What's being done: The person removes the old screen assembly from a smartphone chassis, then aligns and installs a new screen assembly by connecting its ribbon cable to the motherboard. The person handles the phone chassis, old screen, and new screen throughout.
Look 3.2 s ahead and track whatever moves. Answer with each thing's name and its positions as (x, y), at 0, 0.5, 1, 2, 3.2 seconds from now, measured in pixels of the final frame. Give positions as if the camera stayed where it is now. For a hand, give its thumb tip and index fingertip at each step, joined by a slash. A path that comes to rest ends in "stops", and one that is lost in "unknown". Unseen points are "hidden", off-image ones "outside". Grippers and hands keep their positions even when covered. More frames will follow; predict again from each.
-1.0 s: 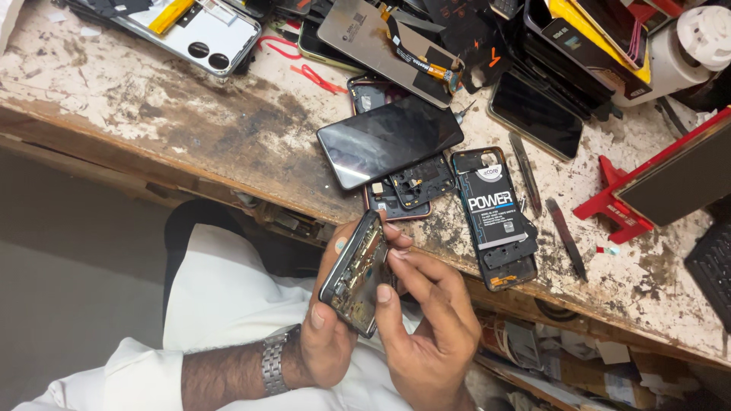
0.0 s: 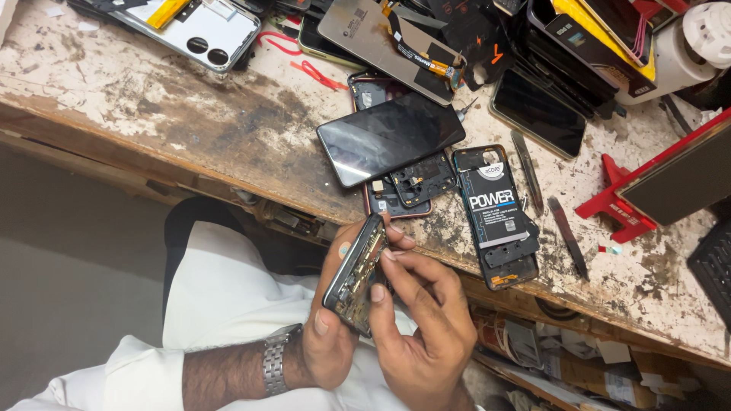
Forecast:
open phone chassis with exposed motherboard: (359, 277) (355, 274) (353, 276) (337, 265) (336, 268)
left hand: (315, 309)/(377, 220) (319, 313)/(383, 223) (303, 298)/(382, 219) (263, 265)/(356, 203) (262, 203)/(367, 198)
right hand: (377, 289)/(388, 257) (377, 295)/(382, 259) (392, 290)/(394, 252) (472, 252)/(475, 223) (470, 217)/(536, 160)

